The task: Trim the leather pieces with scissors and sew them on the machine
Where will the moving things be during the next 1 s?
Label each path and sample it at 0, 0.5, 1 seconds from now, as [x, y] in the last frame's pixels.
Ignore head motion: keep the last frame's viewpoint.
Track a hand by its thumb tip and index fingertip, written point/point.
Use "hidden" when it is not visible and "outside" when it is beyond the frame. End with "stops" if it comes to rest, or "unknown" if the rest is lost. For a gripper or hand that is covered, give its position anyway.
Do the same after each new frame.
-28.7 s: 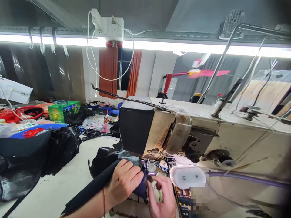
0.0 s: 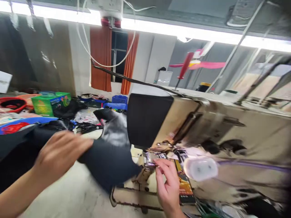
black leather piece: [108, 154] outside outside
right hand: [159, 172]/[155, 165] [132, 202]/[124, 200] [141, 186]/[134, 197]

